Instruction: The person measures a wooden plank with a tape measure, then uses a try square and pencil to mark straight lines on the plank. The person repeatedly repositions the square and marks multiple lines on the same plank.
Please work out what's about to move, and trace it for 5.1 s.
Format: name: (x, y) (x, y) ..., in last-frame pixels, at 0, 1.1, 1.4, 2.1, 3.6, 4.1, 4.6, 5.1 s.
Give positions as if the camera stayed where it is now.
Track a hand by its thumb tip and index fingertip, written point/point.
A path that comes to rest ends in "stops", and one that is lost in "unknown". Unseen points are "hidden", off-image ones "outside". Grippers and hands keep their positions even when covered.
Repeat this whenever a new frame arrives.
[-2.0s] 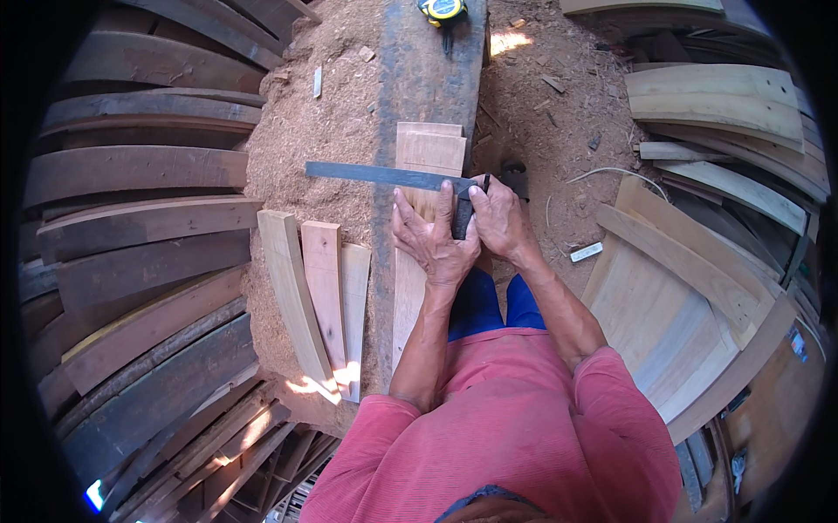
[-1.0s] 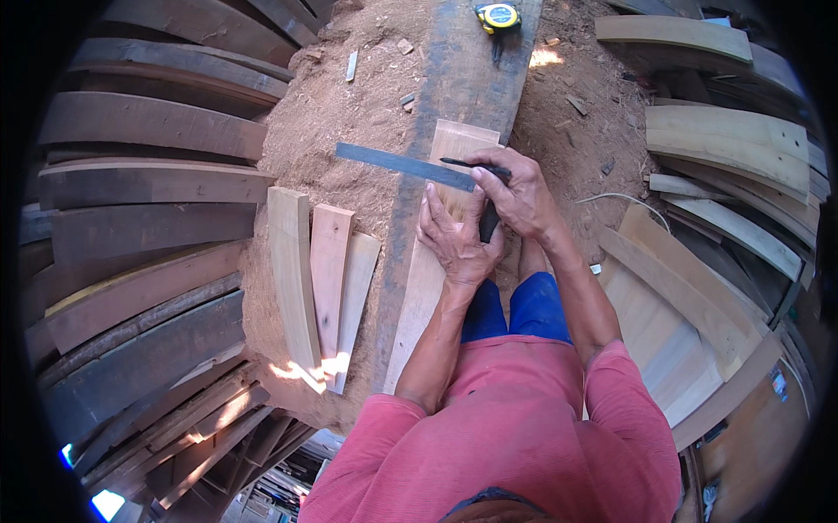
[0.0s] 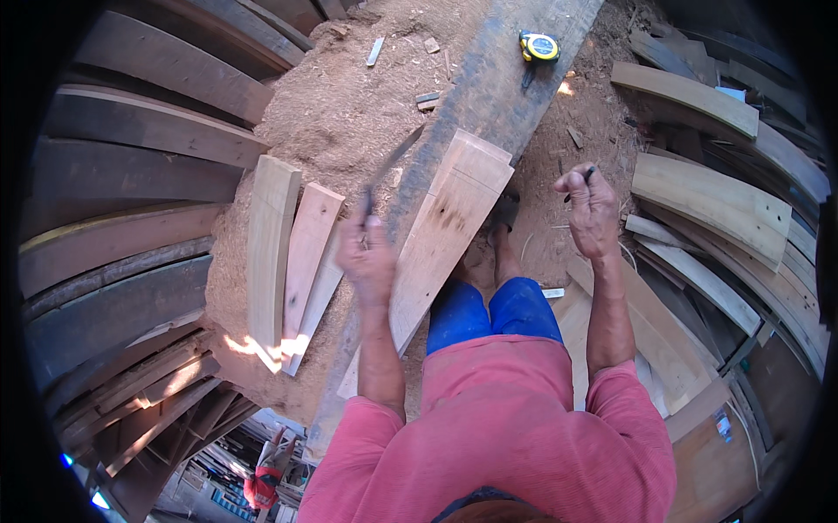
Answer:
metal try square with black handle: (385, 167) (471, 195) (471, 195) (473, 194) (480, 201) (478, 193) stops
black pencil: (580, 183) (497, 208) (496, 207) (495, 207) (533, 201) (500, 206) stops
left hand: (375, 224)/(370, 202) (477, 249)/(467, 193) stops
right hand: (568, 172)/(563, 181) (494, 219)/(493, 198) (493, 216)/(493, 198) (493, 215)/(491, 199) (525, 207)/(523, 193) (497, 214)/(497, 197) stops

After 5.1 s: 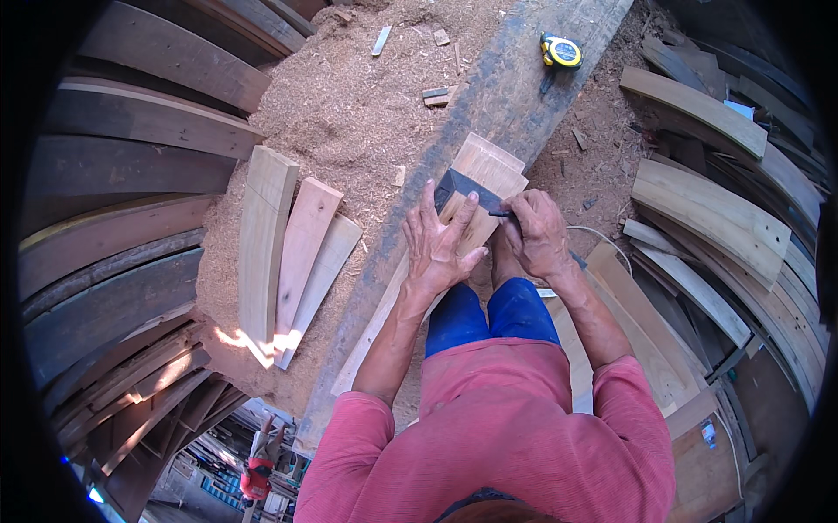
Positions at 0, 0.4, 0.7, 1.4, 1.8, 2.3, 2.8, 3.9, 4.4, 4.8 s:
metal try square with black handle: (486, 199) (489, 199) (487, 196) (500, 211) (518, 250) (600, 201) (427, 222) (414, 189) stops
black pencil: (507, 214) (529, 191) (504, 188) (528, 240) (563, 250) (615, 265) hidden (484, 226) (533, 222) (509, 213)
light wooden plank with knots: (403, 273) (403, 273) (403, 273) (403, 273) (416, 269) (404, 262) (411, 266) (409, 270) (407, 282) (405, 291)
left hand: (478, 253)/(478, 195) (477, 252)/(477, 194) (478, 252)/(477, 195) (477, 257)/(469, 210) (473, 302)/(444, 257) (413, 292)/(379, 253) (451, 293)/(416, 245) (462, 248)/(463, 208) (474, 253)/(472, 210) (478, 252)/(477, 211)
right hand: (505, 221)/(506, 207) (523, 195)/(519, 181) (505, 195)/(498, 183) (512, 246)/(511, 243) (519, 244)/(509, 248) (577, 248)/(583, 231) (486, 242)/(482, 240) (466, 227)/(463, 224) (530, 228)/(523, 207) (499, 221)/(494, 201)

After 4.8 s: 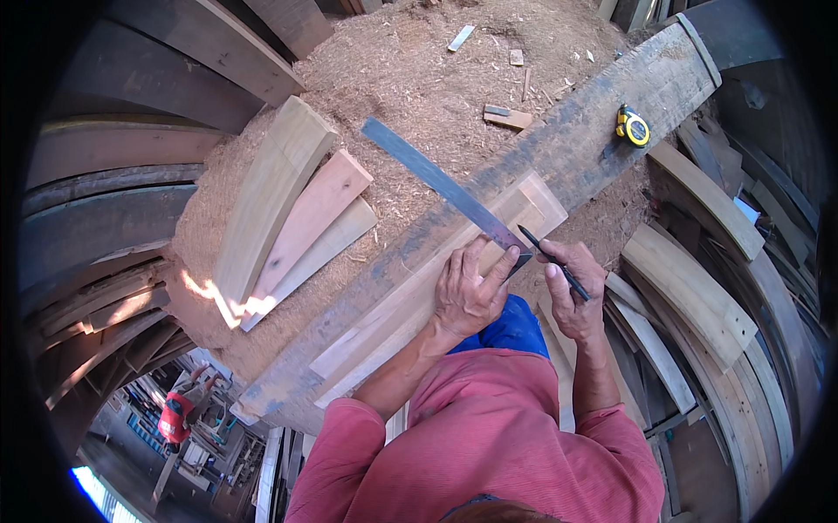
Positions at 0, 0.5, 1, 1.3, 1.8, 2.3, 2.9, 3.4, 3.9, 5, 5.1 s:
black pencil: (554, 261) (536, 263) (550, 282) (552, 286) (562, 292) (559, 292) (550, 280) (541, 272) (536, 269) (546, 283) (549, 283)
light wooden plank with knots: (429, 301) (434, 298) (439, 295) (443, 289) (443, 288) (440, 289) (437, 290) (432, 295) (425, 295) (430, 310) (431, 307)
left hand: (501, 279)/(518, 245) (500, 278)/(517, 244) (494, 277)/(508, 242) (484, 275)/(504, 242) (481, 276)/(499, 241) (484, 276)/(501, 240) (487, 277)/(503, 242) (491, 278)/(506, 244) stops
right hand: (544, 265)/(542, 245) (531, 266)/(528, 248) (539, 271)/(537, 259) (543, 282)/(544, 274) (551, 286)/(553, 276) (549, 288)/(549, 276) (540, 279)/(541, 263) (533, 274)/(533, 254) (530, 273)/(526, 255) (538, 275)/(538, 264) (541, 273)/(541, 263)

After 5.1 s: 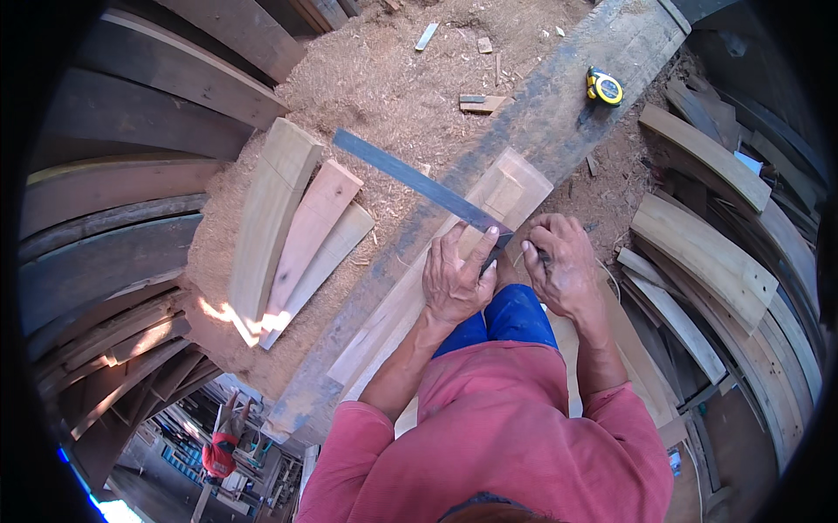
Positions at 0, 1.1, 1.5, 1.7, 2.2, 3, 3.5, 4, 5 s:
metal try square with black handle: (441, 196) (575, 91) stops
black pencil: (542, 256) (588, 180) (573, 226) (570, 230) (481, 264) (534, 307) (527, 245) (390, 322) (413, 281)
light wooden plank with knots: (422, 293) (424, 282) (412, 272) (412, 273) (192, 331) (290, 360) (328, 334) (342, 345) (392, 307)
left hand: (490, 264)/(497, 227) (477, 239)/(451, 207) (441, 270)/(418, 239) (409, 299)/(391, 282) (191, 378)/(194, 325) (249, 389)/(239, 356) (285, 372)/(293, 333) (313, 367)/(320, 328) (380, 348)/(382, 329)
right hand: (532, 247)/(531, 237) (579, 177)/(573, 168) (564, 225)/(558, 217) (560, 231)/(558, 231) (468, 275)/(472, 266) (523, 263)/(502, 255) (503, 248)/(516, 235) (396, 346)/(398, 315) (429, 287)/(420, 275)

